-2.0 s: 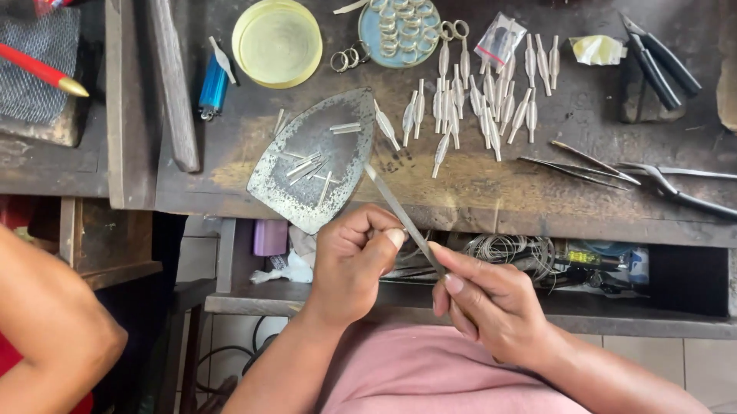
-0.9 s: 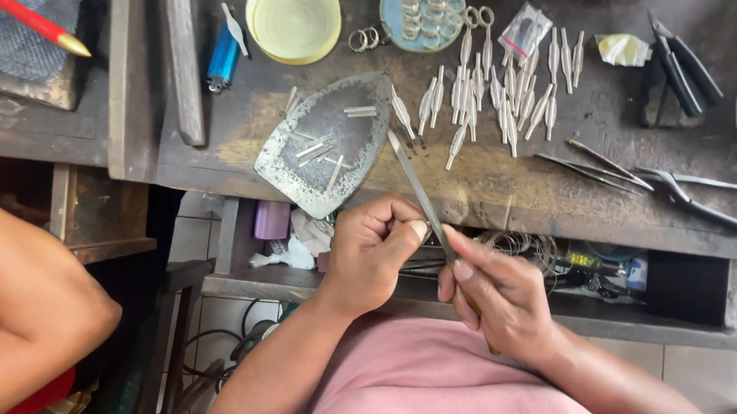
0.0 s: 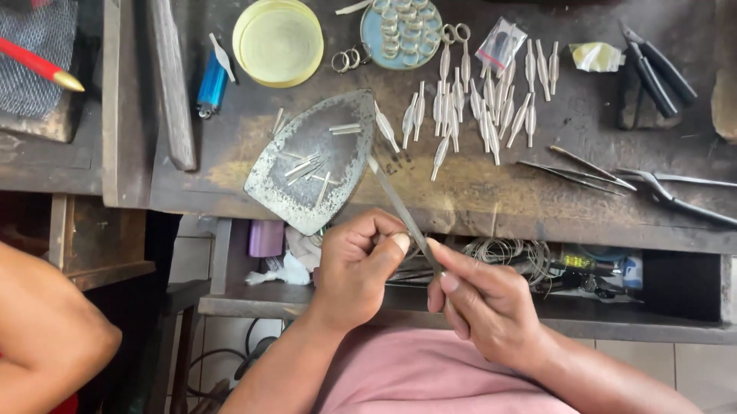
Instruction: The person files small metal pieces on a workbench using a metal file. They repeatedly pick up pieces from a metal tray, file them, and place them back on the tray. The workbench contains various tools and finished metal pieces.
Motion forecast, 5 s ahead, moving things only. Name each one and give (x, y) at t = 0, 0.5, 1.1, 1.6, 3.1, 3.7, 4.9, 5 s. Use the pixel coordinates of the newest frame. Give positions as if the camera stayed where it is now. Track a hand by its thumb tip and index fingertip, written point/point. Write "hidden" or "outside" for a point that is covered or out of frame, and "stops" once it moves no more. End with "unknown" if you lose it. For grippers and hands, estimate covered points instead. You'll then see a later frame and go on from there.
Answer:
metal file with wooden handle: (427, 252) (423, 249) (426, 249) (419, 236) (452, 197) (402, 240) (431, 265) (427, 245)
small silver metal strip: (409, 237) (407, 236) (410, 236) (410, 238) (425, 236) (414, 273) (406, 241) (420, 247)
left hand: (402, 238)/(400, 255) (400, 238)/(397, 251) (403, 238)/(400, 251) (403, 238)/(401, 251) (416, 241)/(419, 246) (407, 273)/(408, 291) (399, 243)/(397, 265) (412, 248)/(409, 270)
right hand: (449, 282)/(432, 243) (448, 280)/(431, 244) (450, 280)/(432, 243) (444, 271)/(429, 233) (452, 249)/(463, 187) (423, 274)/(416, 231) (453, 293)/(438, 254) (450, 276)/(435, 238)

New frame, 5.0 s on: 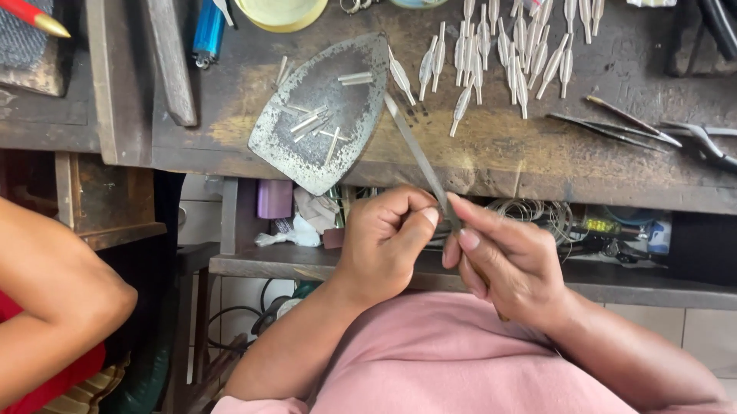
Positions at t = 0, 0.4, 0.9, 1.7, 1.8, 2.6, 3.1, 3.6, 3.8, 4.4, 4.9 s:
metal file with wooden handle: (446, 207) (442, 214) (444, 204) (442, 198) (443, 215) (492, 159) (455, 217) (449, 210) stops
small silver metal strip: (438, 209) (419, 196) (438, 206) (437, 206) (420, 194) (431, 202) (438, 207) (437, 203) (424, 196) (422, 191) (427, 189)
left hand: (429, 210)/(426, 234) (412, 198)/(409, 220) (429, 205)/(422, 229) (429, 205)/(421, 229) (412, 198)/(414, 219) (440, 211)/(453, 215) (432, 208)/(434, 226) (430, 204)/(432, 222) (418, 197)/(415, 219) (416, 193)/(418, 214) (420, 192)/(419, 211)
right hand: (469, 241)/(454, 199) (465, 249)/(452, 207) (463, 239)/(453, 194) (463, 233)/(451, 191) (466, 248)/(451, 205) (512, 213)/(511, 159) (478, 247)/(462, 205) (471, 242)/(456, 201) (467, 248)/(452, 205) (466, 246)/(450, 204) (467, 242)/(454, 199)

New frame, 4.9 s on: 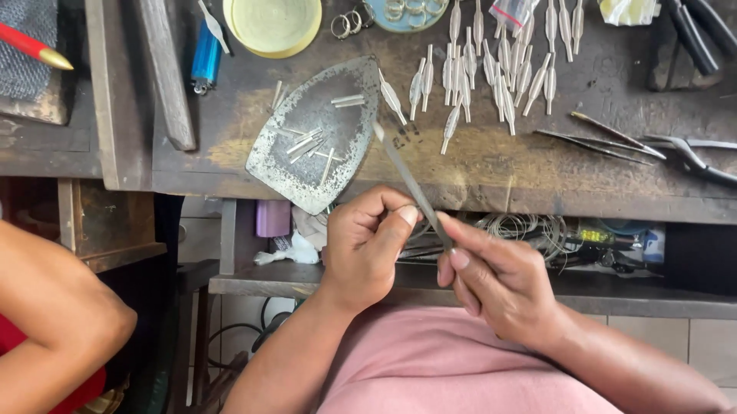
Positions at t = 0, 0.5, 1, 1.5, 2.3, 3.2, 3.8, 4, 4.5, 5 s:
metal file with wooden handle: (438, 228) (441, 224) (437, 212) (458, 198) (482, 193) (465, 191) (462, 178) (459, 177) (452, 184) (456, 184)
small silver metal strip: (417, 208) (418, 210) (429, 214) hidden hidden (441, 228) (409, 206) (419, 213) (446, 232) (439, 227)
left hand: (410, 211)/(410, 230) (412, 213)/(414, 229) (422, 214)/(421, 233) (453, 248)/(445, 264) (391, 210)/(392, 241) (431, 224)/(438, 230) (399, 192)/(411, 206) (423, 210)/(427, 228) (444, 241)/(443, 226) (443, 236)/(445, 220)
right hand: (458, 259)/(444, 217) (467, 260)/(452, 220) (459, 251)/(448, 206) (452, 239)/(465, 182) (469, 227)/(488, 169) (456, 235)/(472, 175) (462, 231)/(473, 175) (457, 235)/(472, 173) (460, 231)/(459, 171) (460, 229)/(461, 170)

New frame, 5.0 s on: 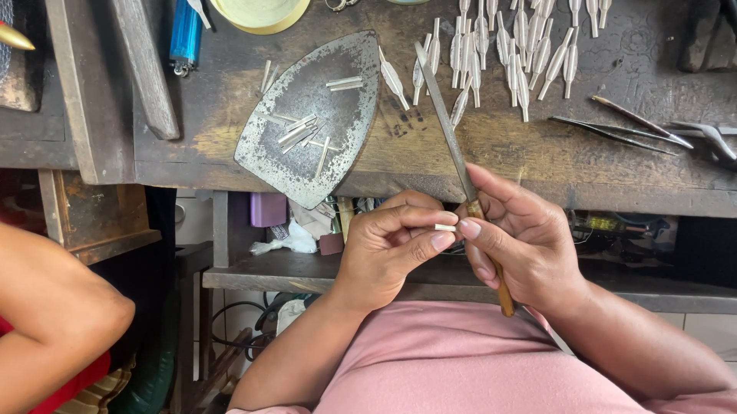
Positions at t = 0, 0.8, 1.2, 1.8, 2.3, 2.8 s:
metal file with wooden handle: (465, 181) (455, 216) (444, 240) (445, 228) (439, 228) (442, 218)
small silver metal strip: (444, 228) (409, 205) (406, 207) (423, 210) (418, 211) (429, 210)
left hand: (449, 238)/(452, 221) (401, 214)/(410, 212) (402, 211)/(403, 224) (418, 214)/(419, 227) (411, 213)/(411, 229) (421, 214)/(420, 227)
right hand: (468, 230)/(471, 166) (480, 252)/(463, 207) (469, 268)/(449, 228) (469, 262)/(454, 221) (465, 264)/(451, 224) (466, 255)/(453, 212)

